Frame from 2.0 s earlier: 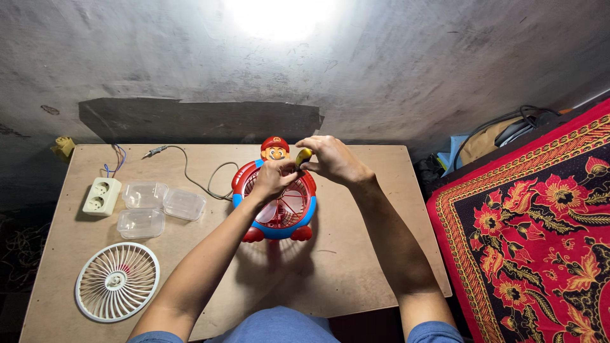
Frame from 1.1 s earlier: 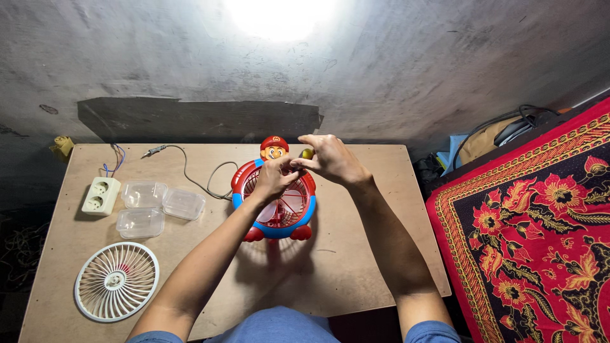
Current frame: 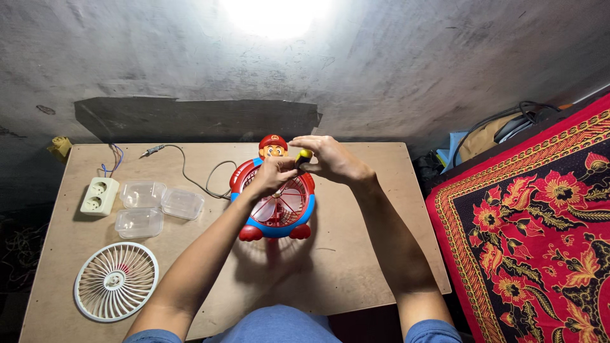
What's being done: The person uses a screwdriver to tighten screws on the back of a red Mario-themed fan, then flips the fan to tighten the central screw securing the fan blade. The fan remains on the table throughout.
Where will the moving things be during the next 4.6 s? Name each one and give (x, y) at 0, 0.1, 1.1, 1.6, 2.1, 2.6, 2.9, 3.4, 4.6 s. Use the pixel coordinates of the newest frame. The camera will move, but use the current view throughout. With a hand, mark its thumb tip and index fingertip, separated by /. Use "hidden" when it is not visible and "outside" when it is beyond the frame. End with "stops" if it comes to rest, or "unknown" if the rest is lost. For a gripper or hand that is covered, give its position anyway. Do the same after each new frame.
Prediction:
left hand: (299, 171)/(302, 165) (297, 171)/(304, 167) (297, 174)/(300, 170) (295, 171)/(295, 163) (294, 177)/(290, 153) (292, 173)/(291, 159) (296, 177)/(296, 151) (300, 172)/(295, 162) (292, 175)/(297, 172)
right hand: (298, 168)/(292, 144) (300, 164)/(294, 154) (297, 164)/(292, 150) (292, 156)/(295, 138) (294, 159)/(295, 143) (303, 156)/(306, 128) (297, 160)/(296, 147) (294, 156)/(303, 136) (293, 167)/(285, 147)

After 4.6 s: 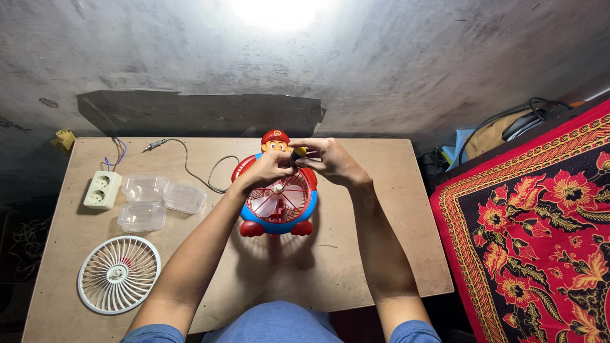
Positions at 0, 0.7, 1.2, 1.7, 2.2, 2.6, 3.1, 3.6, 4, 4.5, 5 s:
left hand: (294, 171)/(299, 169) (293, 170)/(292, 159) (303, 173)/(290, 146) (298, 169)/(295, 160) (301, 176)/(290, 149) (294, 170)/(291, 165) (297, 176)/(291, 147) (296, 167)/(298, 163) (297, 171)/(294, 145) (295, 170)/(293, 159) (295, 173)/(291, 144)
right hand: (295, 163)/(287, 143) (294, 159)/(295, 128) (294, 153)/(299, 146) (296, 159)/(297, 134) (294, 159)/(305, 151) (291, 164)/(295, 139) (292, 161)/(301, 150) (291, 162)/(291, 137) (296, 155)/(291, 143) (291, 151)/(296, 130) (294, 150)/(294, 136)

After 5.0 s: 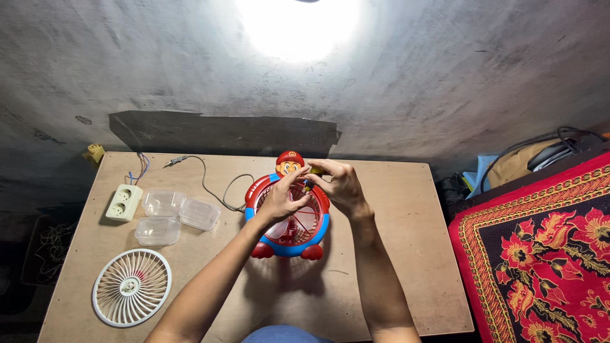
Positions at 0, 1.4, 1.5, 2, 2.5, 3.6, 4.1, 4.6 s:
left hand: (309, 197)/(306, 168) (306, 195)/(310, 188) (308, 197)/(316, 188) (312, 195)/(306, 183) (308, 199)/(311, 193) (311, 201)/(307, 174) (310, 197)/(313, 193) (318, 199)/(304, 172)
right hand: (309, 176)/(309, 162) (311, 185)/(309, 159) (313, 191)/(305, 164) (300, 179)/(309, 168) (308, 190)/(299, 170) (307, 183)/(315, 173) (312, 188)/(307, 161) (306, 176)/(314, 167)

